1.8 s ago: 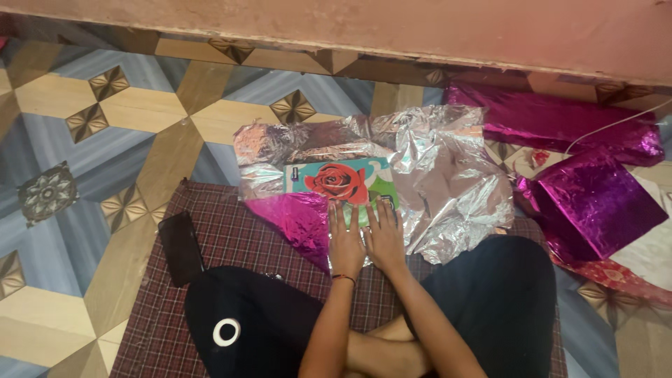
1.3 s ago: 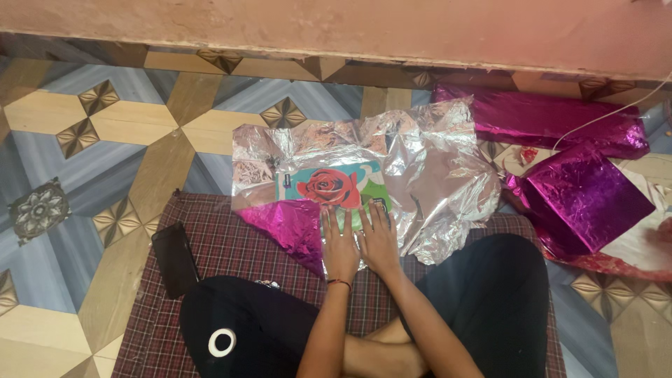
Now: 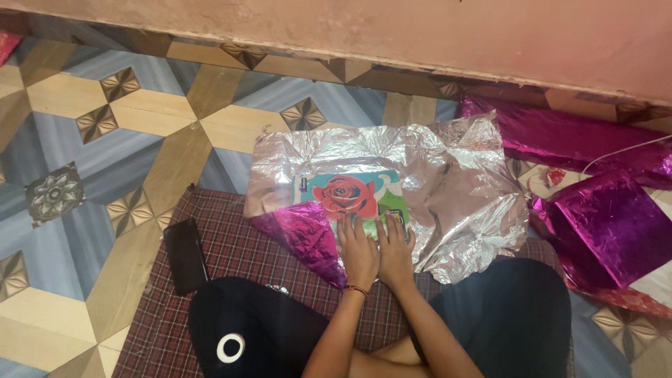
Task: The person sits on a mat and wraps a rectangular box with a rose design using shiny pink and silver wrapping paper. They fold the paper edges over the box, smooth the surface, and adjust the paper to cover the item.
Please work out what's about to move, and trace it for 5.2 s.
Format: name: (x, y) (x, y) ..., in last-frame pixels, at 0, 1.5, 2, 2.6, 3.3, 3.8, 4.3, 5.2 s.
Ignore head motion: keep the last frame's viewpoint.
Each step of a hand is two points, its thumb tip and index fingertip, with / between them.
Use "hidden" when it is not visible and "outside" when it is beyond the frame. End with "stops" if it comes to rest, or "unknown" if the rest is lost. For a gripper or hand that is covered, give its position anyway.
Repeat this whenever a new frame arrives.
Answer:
left hand: (370, 240)/(359, 218) (373, 266)/(369, 241) (371, 262)/(368, 240) (371, 258)/(366, 238) (259, 258)/(247, 252) (320, 259)/(321, 228) (335, 256)/(333, 248) (335, 259)/(313, 234)
right hand: (372, 241)/(379, 219) (382, 268)/(382, 233) (376, 264)/(375, 236) (375, 259)/(373, 232) (372, 261)/(374, 232) (371, 260)/(374, 232) (369, 253)/(368, 234) (335, 233)/(341, 228)

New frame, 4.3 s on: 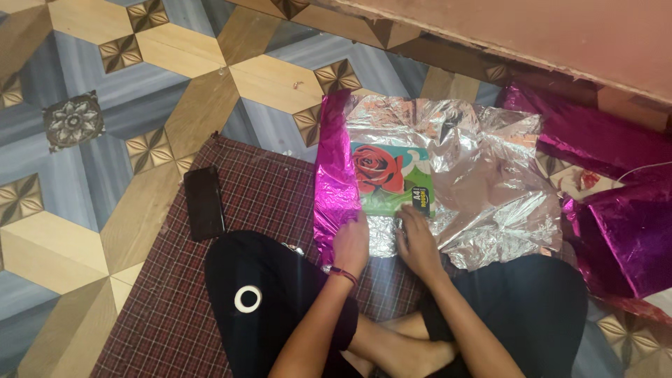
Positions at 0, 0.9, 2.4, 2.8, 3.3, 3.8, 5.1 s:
left hand: (359, 229)/(358, 220) (360, 232)/(341, 203) (345, 223)/(333, 196) (344, 225)/(335, 195) (349, 222)/(336, 196) (376, 226)/(357, 221) (366, 223)/(364, 220)
right hand: (397, 231)/(399, 212) (361, 206)/(368, 202) (363, 210)/(367, 207) (363, 210)/(367, 206) (364, 210)/(367, 210) (368, 204)/(369, 204) (366, 205)/(370, 210)

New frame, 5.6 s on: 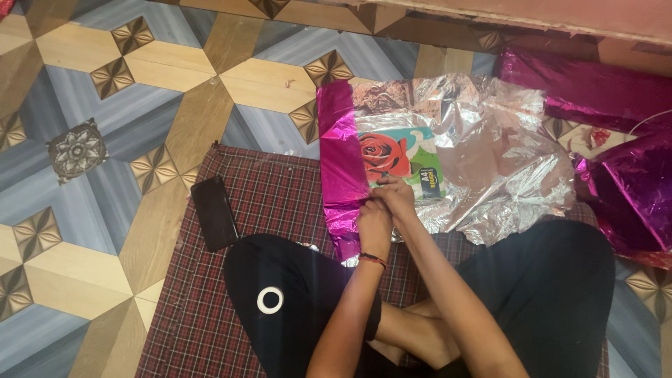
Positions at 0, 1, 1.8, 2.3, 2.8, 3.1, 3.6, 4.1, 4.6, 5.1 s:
left hand: (377, 209)/(374, 205) (377, 210)/(375, 211) (377, 210)/(374, 204) (379, 211)/(376, 202) (379, 210)/(376, 201) (377, 209)/(374, 201) (372, 204)/(373, 197) (364, 201)/(362, 189) (361, 196)/(353, 178) (368, 193)/(359, 182)
right hand: (372, 192)/(376, 194) (396, 158)/(393, 161) (629, 196)/(628, 189) (628, 210)/(628, 208) (630, 204)/(613, 213) (629, 196)/(612, 201) (648, 182)/(659, 188) (587, 163)/(599, 164) (388, 177)/(393, 165) (367, 130)/(373, 122)

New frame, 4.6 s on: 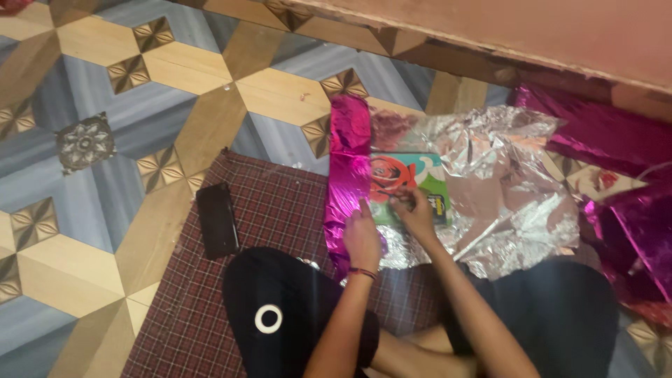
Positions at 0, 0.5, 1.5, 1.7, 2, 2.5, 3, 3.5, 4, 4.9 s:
right hand: (393, 202)/(399, 190) (376, 152)/(383, 144) (382, 145)/(383, 152) (385, 147)/(384, 150) (391, 135)/(393, 135) (462, 91)/(458, 97) (630, 219)/(620, 222) (627, 233)/(615, 240) (631, 234)/(604, 240) (524, 211)/(524, 209)

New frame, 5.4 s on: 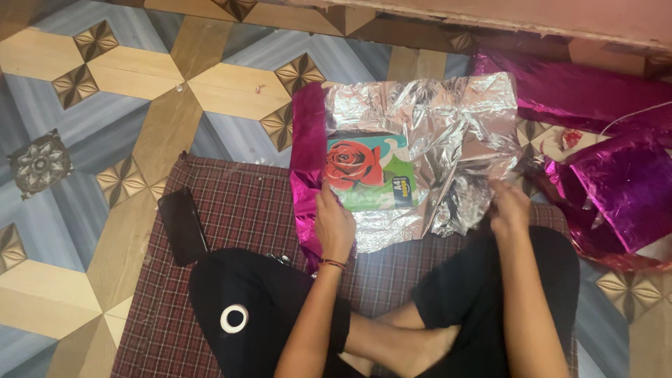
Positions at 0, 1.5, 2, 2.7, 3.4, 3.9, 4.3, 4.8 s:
pink and silver foil wrapping sheet: (418, 166) (410, 157) (412, 160) (408, 157) (408, 159) (406, 157) (412, 154) (413, 154)
left hand: (341, 208)/(324, 178) (378, 213)/(377, 208) (379, 209)/(378, 205) (362, 204)/(362, 201) (365, 207)/(365, 204) stops
right hand: (492, 178)/(495, 179) (430, 200)/(426, 195) (419, 215)/(422, 195) (535, 172)/(542, 168) (568, 182)/(583, 178) (510, 157)/(511, 149) (495, 125)/(498, 123) (501, 144)/(501, 143)

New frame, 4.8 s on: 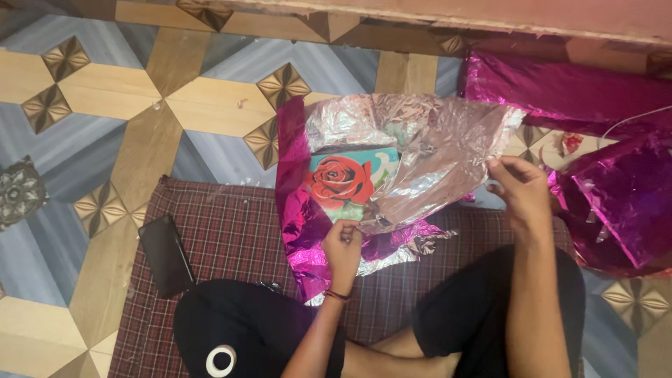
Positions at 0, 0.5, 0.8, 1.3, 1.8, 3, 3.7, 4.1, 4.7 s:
pink and silver foil wrapping sheet: (402, 173) (400, 172) (403, 173) (402, 171) (401, 172) (402, 191) (417, 184) (408, 183) (404, 183)
left hand: (358, 231)/(357, 223) (359, 230)/(358, 224) (355, 230)/(355, 226) (350, 229)/(348, 226) (350, 229)/(348, 225) (383, 250)/(385, 236) (400, 272)/(380, 240) (411, 269)/(406, 243) (420, 288)/(416, 248)
right hand: (493, 163)/(493, 161) (487, 191)/(488, 175) (502, 187)/(508, 171) (609, 188)/(618, 174) (589, 182)/(594, 178) (419, 246)/(428, 218) (553, 203)/(548, 204) (467, 235)/(476, 214) (417, 221)/(441, 218)

